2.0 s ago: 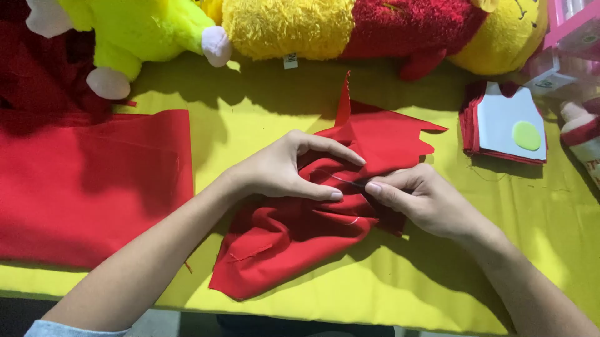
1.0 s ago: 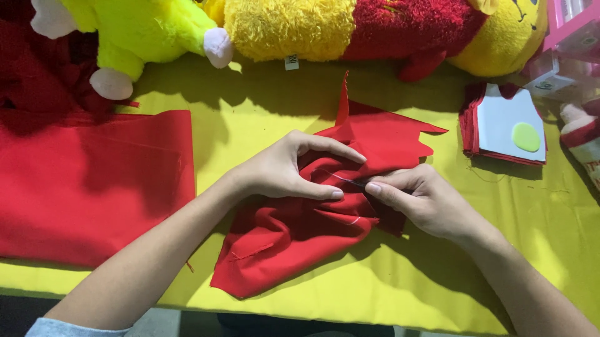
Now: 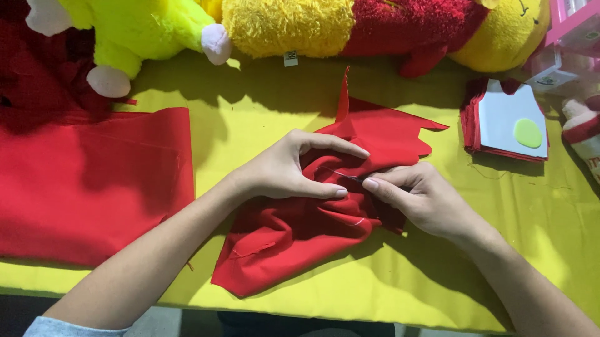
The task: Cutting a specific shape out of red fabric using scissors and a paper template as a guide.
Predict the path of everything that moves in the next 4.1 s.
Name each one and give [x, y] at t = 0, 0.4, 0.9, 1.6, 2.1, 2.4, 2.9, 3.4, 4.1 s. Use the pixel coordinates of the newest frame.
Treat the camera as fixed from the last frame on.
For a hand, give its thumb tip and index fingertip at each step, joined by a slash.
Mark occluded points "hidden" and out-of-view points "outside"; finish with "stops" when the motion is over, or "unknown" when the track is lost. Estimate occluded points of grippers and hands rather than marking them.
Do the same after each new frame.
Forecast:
small thread snips: [361, 180] [360, 181] [358, 180] [357, 180] [358, 177] [357, 177] [356, 176] [374, 167] [411, 164]
left hand: [344, 195]/[366, 152] [343, 198]/[367, 155] [345, 198]/[368, 154] [347, 198]/[370, 153] [352, 198]/[372, 149] [354, 198]/[373, 148] [354, 197]/[373, 146] [329, 182]/[364, 125] [337, 170]/[356, 111]
right hand: [368, 185]/[386, 214] [364, 187]/[385, 216] [364, 187]/[385, 216] [357, 190]/[381, 221] [360, 188]/[385, 217] [360, 187]/[382, 216] [358, 184]/[383, 215] [379, 169]/[386, 197] [385, 173]/[388, 177]

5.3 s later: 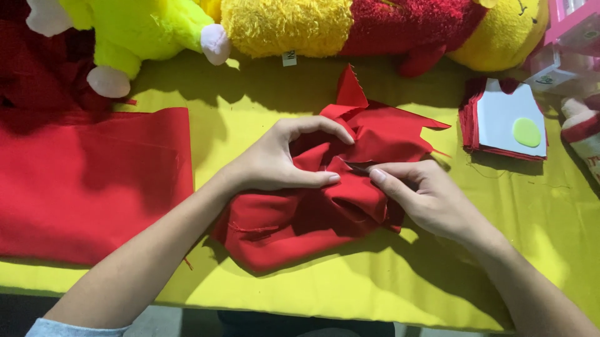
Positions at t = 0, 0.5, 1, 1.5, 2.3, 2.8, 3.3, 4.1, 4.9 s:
red fabric piece with white tracing: [333, 197] [336, 200] [337, 201] [336, 202] [337, 200] [337, 184] [355, 142] [351, 113] [344, 115]
small thread snips: [367, 169] [364, 170] [365, 171] [364, 171] [365, 169] [401, 161] [435, 134] [407, 155] [391, 173]
left hand: [340, 178]/[354, 138] [347, 184]/[360, 143] [347, 184]/[359, 143] [345, 185]/[360, 144] [347, 183]/[361, 141] [316, 215]/[342, 89] [294, 87]/[264, 57] [334, 138]/[303, 76] [311, 111]/[289, 123]
right hand: [370, 173]/[349, 180] [365, 176]/[345, 172] [365, 176]/[347, 168] [359, 176]/[340, 173] [372, 179]/[356, 175] [377, 168]/[381, 177] [408, 142]/[424, 162] [375, 165]/[371, 168] [366, 187]/[380, 205]

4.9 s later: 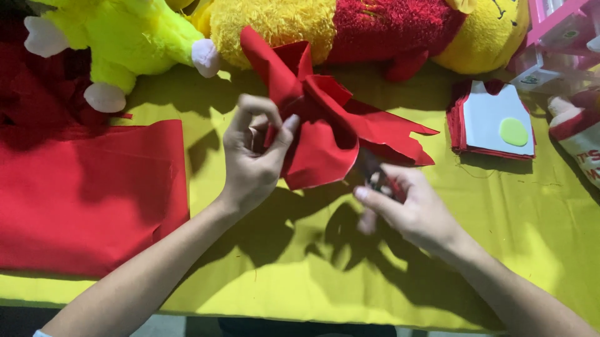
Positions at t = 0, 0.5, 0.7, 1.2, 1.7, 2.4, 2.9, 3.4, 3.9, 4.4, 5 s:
red fabric piece with white tracing: [326, 122] [330, 116] [333, 117] [337, 112] [335, 118] [331, 115] [331, 113] [332, 113] [346, 108] [344, 99] [340, 101]
small thread snips: [377, 176] [379, 189] [377, 174] [398, 161] [394, 160] [379, 174] [405, 192] [361, 169] [375, 147] [381, 141] [380, 141]
left hand: [295, 119]/[274, 131] [334, 160]/[348, 157] [326, 166]/[346, 165] [337, 158]/[309, 140] [306, 140]/[301, 142] [335, 145]/[303, 142] [330, 144]/[290, 142] [324, 134]/[286, 134] [351, 133]/[312, 124] [357, 136]/[318, 123] [357, 137]/[316, 127]
right hand: [354, 191]/[367, 208] [386, 182]/[358, 158] [380, 167]/[366, 146] [386, 162]/[372, 131] [384, 166]/[376, 128] [369, 177]/[362, 139] [389, 171]/[374, 154] [367, 172]/[376, 209] [379, 148]/[368, 179] [388, 149]/[376, 180] [390, 153]/[384, 185]

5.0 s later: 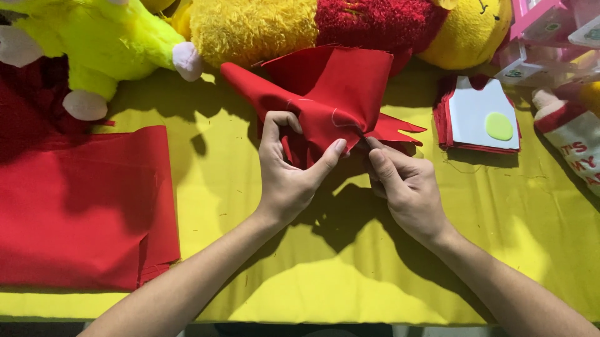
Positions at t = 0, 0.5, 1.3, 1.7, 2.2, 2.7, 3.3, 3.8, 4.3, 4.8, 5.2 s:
red fabric piece with white tracing: [323, 105] [326, 106] [327, 106] [327, 107] [330, 109] [333, 112] [332, 110] [335, 117] [331, 120] stops
small thread snips: [367, 142] [368, 142] [369, 144] [369, 146] [366, 151] [368, 149] [370, 148] [361, 160] [356, 164] [353, 168] [353, 168]
left hand: [341, 141]/[301, 131] [347, 145]/[305, 134] [347, 147]/[305, 134] [343, 142]/[303, 124] [334, 149]/[313, 83] [345, 154]/[316, 90] [346, 152]/[311, 94] [336, 162]/[326, 95] [328, 166]/[326, 98] [327, 172]/[330, 103] [328, 172]/[331, 104]
right hand: [377, 154]/[372, 186] [373, 152]/[365, 182] [375, 151]/[358, 171] [375, 148]/[361, 176] [376, 155]/[371, 184] [377, 153]/[360, 178] [377, 154]/[379, 187] [367, 162]/[382, 191] [363, 167]/[385, 194] [361, 171]/[384, 197] [359, 171]/[374, 200]

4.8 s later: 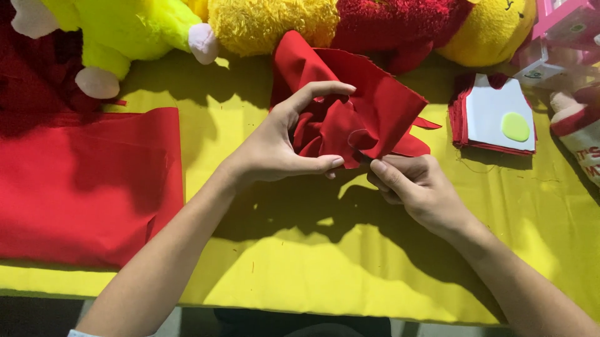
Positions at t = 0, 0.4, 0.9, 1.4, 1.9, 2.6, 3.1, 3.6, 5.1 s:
red fabric piece with white tracing: [350, 110] [350, 111] [353, 110] [360, 109] [361, 109] [360, 108] [362, 109] [360, 103] [348, 170]
small thread snips: [367, 160] [367, 161] [368, 156] [382, 148] [388, 144] [389, 141] [390, 142] [405, 168] [433, 135]
left hand: [343, 161]/[351, 91] [344, 161]/[352, 92] [350, 161]/[352, 90] [371, 157]/[349, 89] [365, 149]/[345, 92] [368, 150]/[345, 94] [368, 152]/[345, 97] [367, 154]/[343, 88] [368, 166]/[362, 127]
right hand: [375, 163]/[397, 191] [373, 164]/[386, 193] [375, 162]/[371, 189] [384, 154]/[368, 181] [386, 153]/[374, 180] [384, 154]/[375, 181] [386, 154]/[372, 178] [410, 146]/[389, 172] [391, 142]/[391, 146]

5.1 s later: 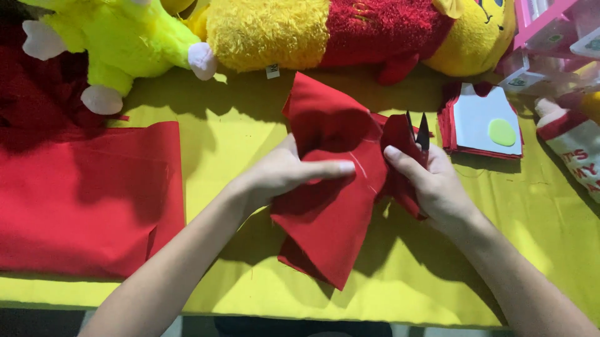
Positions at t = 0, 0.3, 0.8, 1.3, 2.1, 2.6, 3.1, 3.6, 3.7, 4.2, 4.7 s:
small thread snips: [421, 142] [419, 153] [393, 157] [375, 160] [374, 158] [372, 159] [372, 160] [371, 161] [372, 161] [392, 149] [380, 167]
left hand: [360, 173]/[354, 136] [354, 144]/[336, 114] [346, 146]/[342, 126] [353, 154]/[358, 137] [360, 156]/[355, 142] [358, 160]/[352, 149] [360, 163]/[350, 155] [363, 165]/[351, 162] [361, 162]/[351, 160] [345, 148]/[339, 124] [351, 170]/[352, 145]
right hand: [382, 150]/[382, 154] [400, 140]/[414, 117] [378, 165]/[383, 140] [377, 166]/[376, 159] [380, 163]/[375, 156] [379, 166]/[373, 153] [378, 165]/[372, 152] [377, 167]/[369, 156] [374, 166]/[367, 156] [395, 151]/[387, 138] [385, 169]/[378, 159]

